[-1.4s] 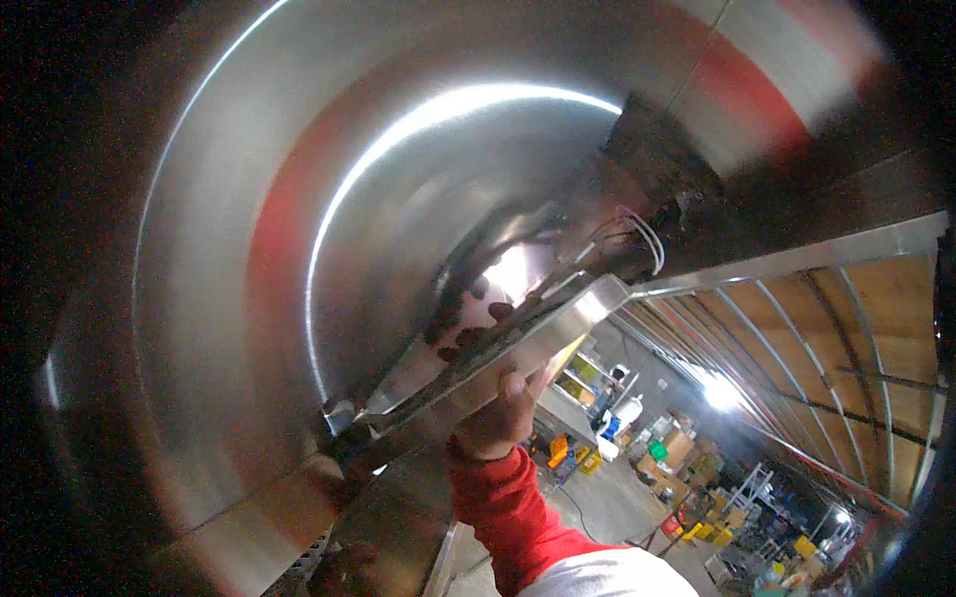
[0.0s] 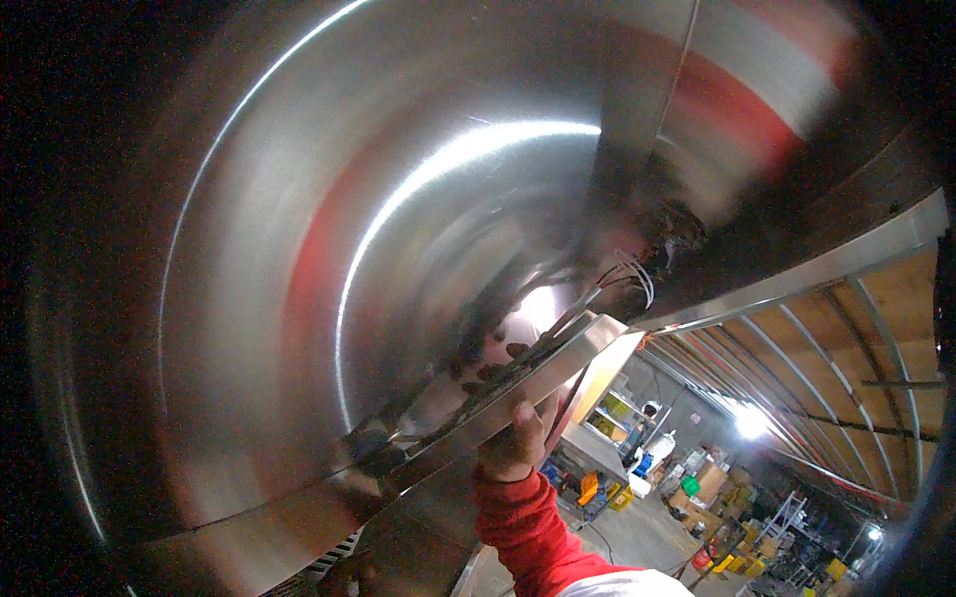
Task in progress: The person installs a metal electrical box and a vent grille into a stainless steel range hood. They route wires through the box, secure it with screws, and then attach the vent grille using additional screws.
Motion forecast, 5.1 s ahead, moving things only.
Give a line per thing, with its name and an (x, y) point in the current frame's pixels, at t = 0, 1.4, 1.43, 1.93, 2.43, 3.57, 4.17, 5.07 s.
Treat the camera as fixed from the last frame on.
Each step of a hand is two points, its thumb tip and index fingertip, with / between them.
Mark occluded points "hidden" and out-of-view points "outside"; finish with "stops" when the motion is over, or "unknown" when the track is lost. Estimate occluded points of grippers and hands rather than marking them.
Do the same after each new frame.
long steel lamp housing with blue-rimmed light: (505, 396) (523, 415) (525, 417) (515, 494) (476, 521) (447, 555) (440, 560) (440, 560)
left hand: (368, 571)/(369, 560) (363, 570)/(353, 547) (365, 573)/(354, 549) (360, 589)/(351, 576) (440, 528)/(422, 505) (440, 523)/(408, 501) unknown
right hand: (523, 409)/(527, 347) (532, 412)/(558, 366) (532, 419)/(557, 371) (476, 497)/(497, 444) (430, 552)/(451, 499) (439, 569)/(417, 521) outside unknown

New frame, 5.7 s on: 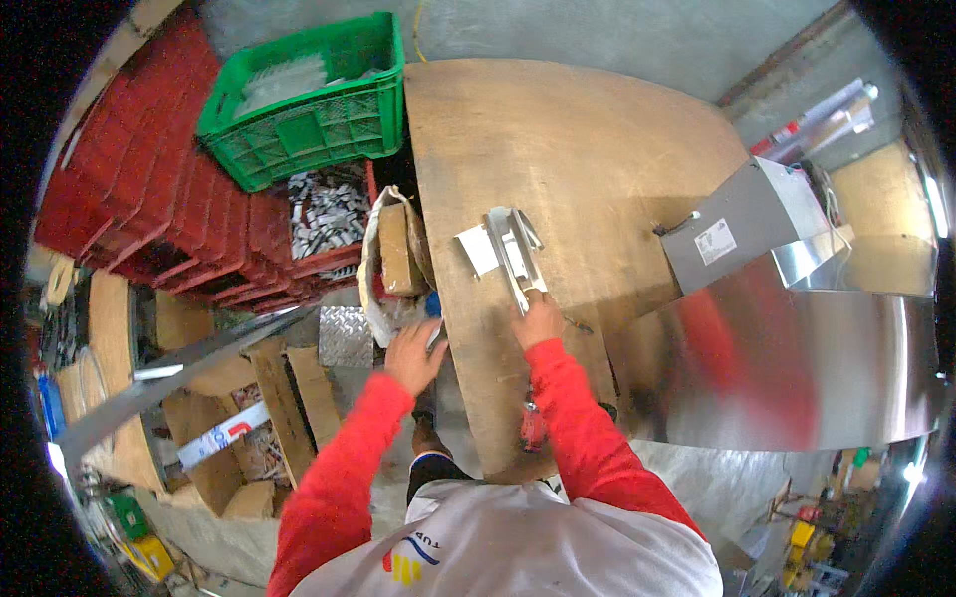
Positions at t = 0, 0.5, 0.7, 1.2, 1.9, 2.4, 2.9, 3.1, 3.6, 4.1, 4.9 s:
bent steel cover plate with notch: (478, 249) (491, 249) (491, 260) (488, 329) (622, 507) (779, 501) (828, 395) (845, 363) (873, 298) (871, 301) (884, 258)
long steel channel with white insert: (517, 258) (549, 257) (574, 275) (551, 284) (551, 284) (551, 284) hidden hidden hidden hidden hidden
bundle of white and black wires: (914, 292) (914, 292) (914, 292) (914, 292) (914, 292) (914, 292) (914, 292) (914, 292) (914, 292) (914, 292) (908, 266)
left hand: (443, 346)/(437, 327) (468, 277)/(471, 278) (464, 294)/(469, 292) (427, 296)/(459, 295) (621, 489)/(619, 463) (779, 483)/(775, 469) (823, 406)/(823, 379) (851, 358)/(849, 327) (871, 323)/(867, 304) (869, 315)/(866, 308) (897, 256)/(893, 246)
right hand: (516, 306)/(531, 296) (542, 321)/(550, 307) (555, 312)/(564, 306) (555, 341)/(530, 327) (641, 507)/(640, 486) (764, 543)/(780, 522) (813, 419)/(825, 402) (836, 374)/(836, 368) (864, 300)/(861, 295) (865, 303)/(860, 299) (889, 271)/(884, 262)

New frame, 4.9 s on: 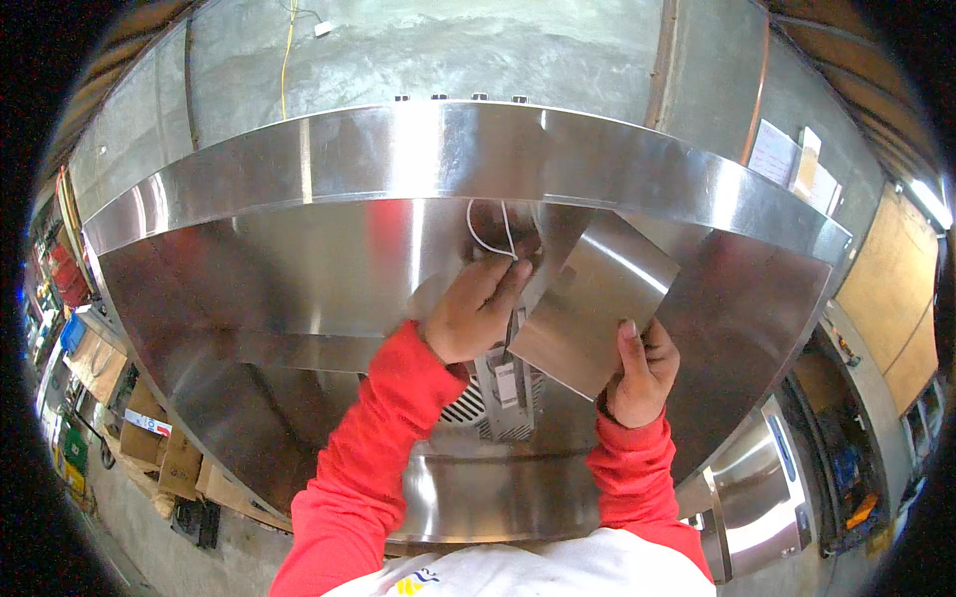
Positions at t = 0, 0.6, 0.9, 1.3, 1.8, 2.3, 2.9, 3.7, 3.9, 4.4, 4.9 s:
long steel lamp housing with blue-rimmed light: (506, 388) (436, 415) (442, 409) (445, 400) (456, 414) (439, 403) (422, 414) (422, 417) (414, 413) (422, 421) (432, 416)
bent steel cover plate with notch: (593, 306) (537, 325) (537, 322) (533, 319) (534, 308) (534, 313) (519, 313) (514, 316) (509, 316) (497, 314) (498, 313)
bundle of white and black wires: (508, 254) (455, 279) (451, 276) (457, 276) (463, 280) (461, 282) (448, 281) stops
left hand: (521, 267)/(530, 261) (466, 298)/(471, 312) (461, 296)/(464, 313) (465, 293)/(462, 305) (457, 312)/(457, 319) (464, 328)/(465, 317) (441, 316)/(435, 312) (438, 314)/(435, 305) (432, 312)/(429, 304) (428, 305)/(426, 299) (430, 326)/(425, 315)
right hand: (628, 324)/(615, 316) (580, 304)/(563, 306) (577, 301)/(557, 302) (571, 300)/(554, 302) (566, 290)/(556, 299) (565, 289)/(556, 299) (549, 286)/(536, 290) (545, 289)/(529, 296) (543, 289)/(520, 292) (533, 285)/(504, 290) (533, 286)/(516, 297)

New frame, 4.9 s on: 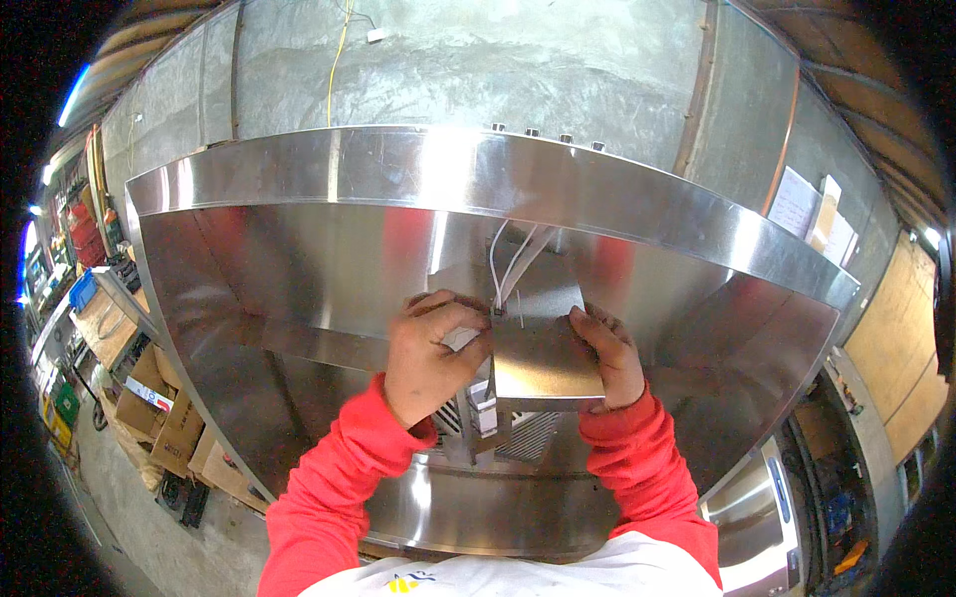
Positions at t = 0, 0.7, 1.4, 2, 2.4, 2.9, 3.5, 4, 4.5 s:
bent steel cover plate with notch: (542, 331) (519, 336) (531, 295) (544, 268) (523, 357) (504, 348) (562, 336) (541, 337) (525, 333)
bundle of white and black wires: (502, 291) (557, 295) stops
left hand: (478, 337)/(476, 326) (457, 321)/(460, 284) (484, 373)/(455, 302) (463, 308)/(458, 253) (441, 345)/(435, 297) (413, 392)/(396, 341) (481, 346)/(451, 292) (505, 306)/(511, 286) (503, 308)/(516, 288)
right hand: (577, 310)/(559, 319) (570, 303)/(555, 300) (557, 319)/(540, 293) (598, 324)/(619, 277) (582, 392)/(614, 371) (552, 379)/(565, 330) (607, 347)/(620, 326) (575, 303)/(582, 283) (550, 302)/(562, 282)

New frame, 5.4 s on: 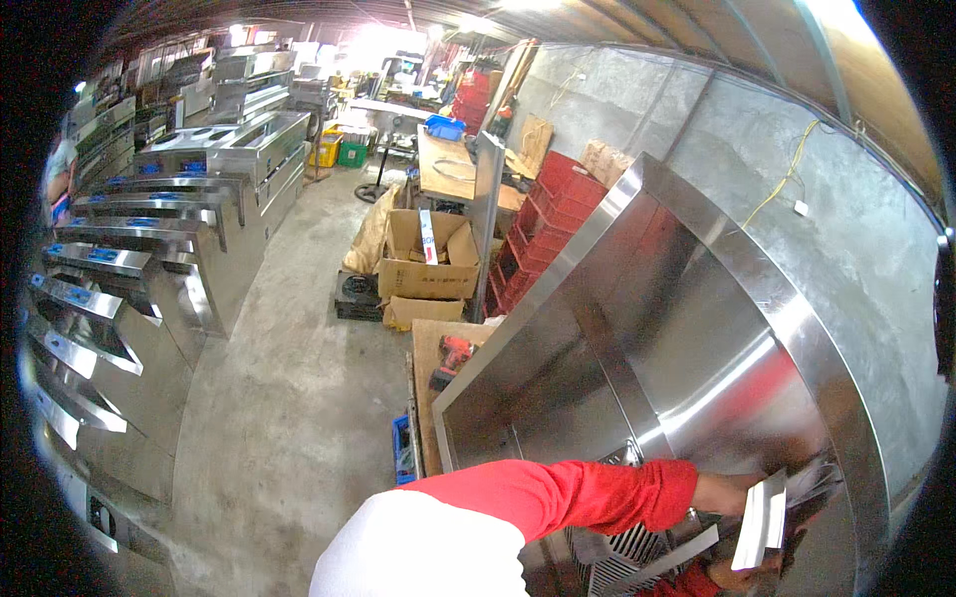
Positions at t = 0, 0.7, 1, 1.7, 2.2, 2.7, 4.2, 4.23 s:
long steel lamp housing with blue-rimmed light: (657, 567) (657, 567) (657, 567) (657, 567) (679, 546) (670, 525) stops
bent steel cover plate with notch: (763, 522) (747, 552) (706, 592) outside (760, 571) (763, 557) (759, 533) (755, 531)
bundle of white and black wires: (809, 484) (809, 484) (809, 484) (809, 484) (783, 489) (777, 484) stops
left hand: (769, 516)/(779, 511) (717, 499)/(753, 436) (713, 574)/(762, 524) (744, 517)/(753, 498) (753, 524)/(758, 514) (742, 514)/(747, 507) (720, 509)/(757, 486) (718, 509)/(756, 485)
right hand: (767, 513)/(784, 511) (746, 593)/(759, 589) outside outside (753, 578)/(771, 571) (757, 563)/(774, 554) (756, 547)/(772, 534) (755, 546)/(772, 533)

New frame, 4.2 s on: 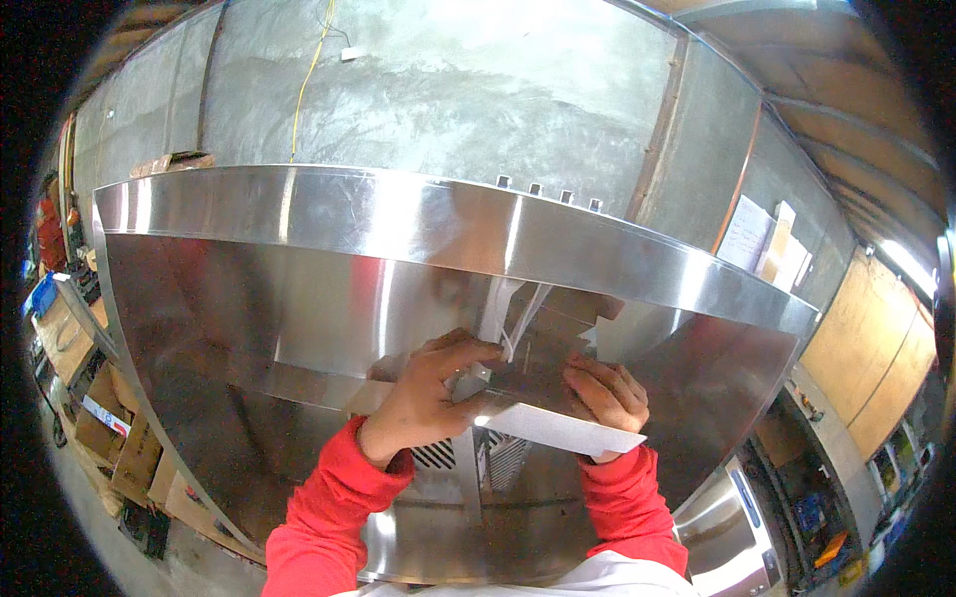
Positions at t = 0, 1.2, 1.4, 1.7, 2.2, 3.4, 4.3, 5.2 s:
long steel lamp housing with blue-rimmed light: (475, 455) (491, 422) (491, 422) (491, 422) (491, 422) (491, 422) (463, 393) (488, 341)
bent steel cover plate with notch: (550, 384) (517, 295) (521, 287) hidden hidden hidden hidden hidden
bundle of white and black wires: (511, 342) (518, 336) (518, 336) (518, 336) (518, 336) (518, 336) (518, 336) (439, 287)
left hand: (489, 406)/(496, 355) (453, 292)/(432, 251) (454, 280)/(439, 243) (449, 261)/(443, 246) (443, 264)/(430, 249) (414, 232)/(408, 226) (422, 234)/(415, 227) (420, 240)/(410, 237)
right hand: (567, 388)/(569, 372) (589, 309)/(604, 296) (594, 300)/(610, 284) (590, 287)/(607, 269) (570, 279)/(589, 265) (577, 262)/(590, 252) (449, 435)/(486, 399) (439, 384)/(514, 341)

